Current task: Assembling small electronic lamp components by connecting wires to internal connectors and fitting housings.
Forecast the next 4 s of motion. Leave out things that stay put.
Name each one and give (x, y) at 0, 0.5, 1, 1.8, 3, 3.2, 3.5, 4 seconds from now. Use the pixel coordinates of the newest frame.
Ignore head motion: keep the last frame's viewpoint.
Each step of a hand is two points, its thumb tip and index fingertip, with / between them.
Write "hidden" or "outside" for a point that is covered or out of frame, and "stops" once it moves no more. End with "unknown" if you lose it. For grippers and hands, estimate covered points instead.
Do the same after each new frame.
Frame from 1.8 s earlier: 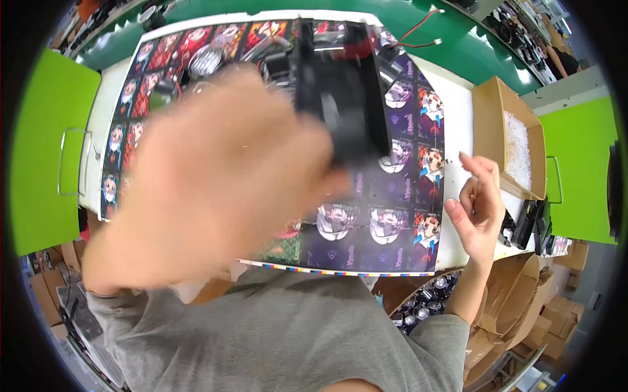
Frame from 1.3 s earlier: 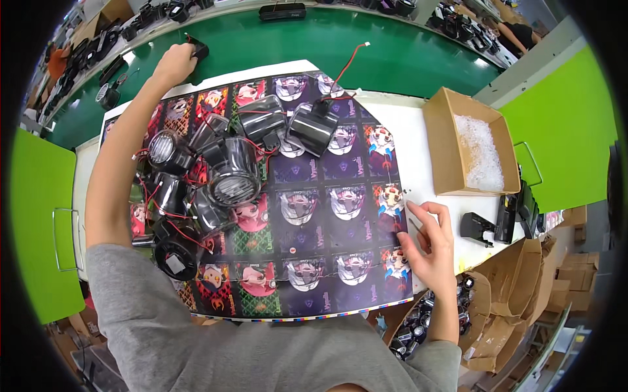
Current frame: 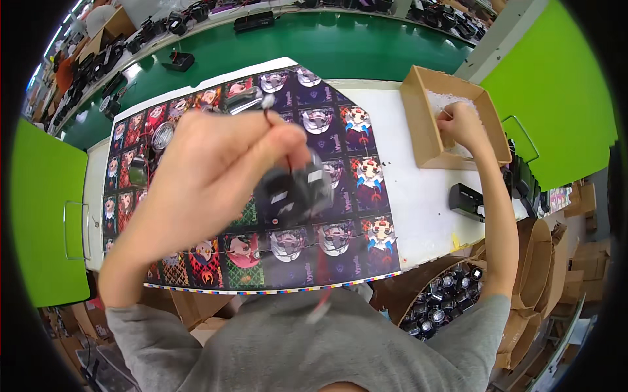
black round lamp with red wires: (294, 188) (306, 210) (311, 210) (311, 213) (311, 203) (307, 204) (312, 198) (332, 209)
left hand: (282, 128)/(282, 160) (300, 148)/(336, 158) (320, 145)/(330, 136) (350, 138)/(346, 140) (342, 139)/(354, 137) (335, 138)/(347, 121) (338, 156)/(348, 156) (344, 214)/(336, 190)
right hand: (446, 124)/(447, 123) (446, 123)/(449, 123) (451, 120)/(452, 119) (387, 116)/(380, 108) (361, 131)/(349, 115) (353, 134)/(344, 121) (356, 123)/(351, 117) (375, 145)/(368, 140)

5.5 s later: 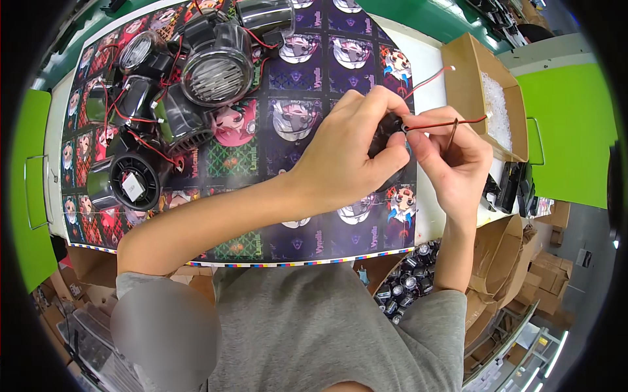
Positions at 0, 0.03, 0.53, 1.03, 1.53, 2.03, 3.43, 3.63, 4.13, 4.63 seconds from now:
black round lamp with red wires: (385, 135) (385, 135) (385, 137) (386, 136) (389, 143) (395, 145) (370, 133) (373, 132) (370, 144) (366, 147)
left hand: (398, 139)/(398, 114) (398, 139)/(399, 115) (391, 135)/(398, 116) (396, 134)/(394, 116) (391, 129)/(396, 112) (393, 138)/(400, 126) (403, 74)/(397, 26) (429, 104)/(440, 85) (431, 86)/(437, 84) (428, 90)/(436, 75)
right hand: (411, 137)/(409, 121) (412, 138)/(409, 122) (412, 141)/(412, 125) (419, 151)/(427, 118) (409, 158)/(414, 124) (416, 152)/(419, 128) (489, 78)/(486, 67) (484, 65)/(470, 45) (475, 102)/(468, 79) (467, 96)/(459, 74)

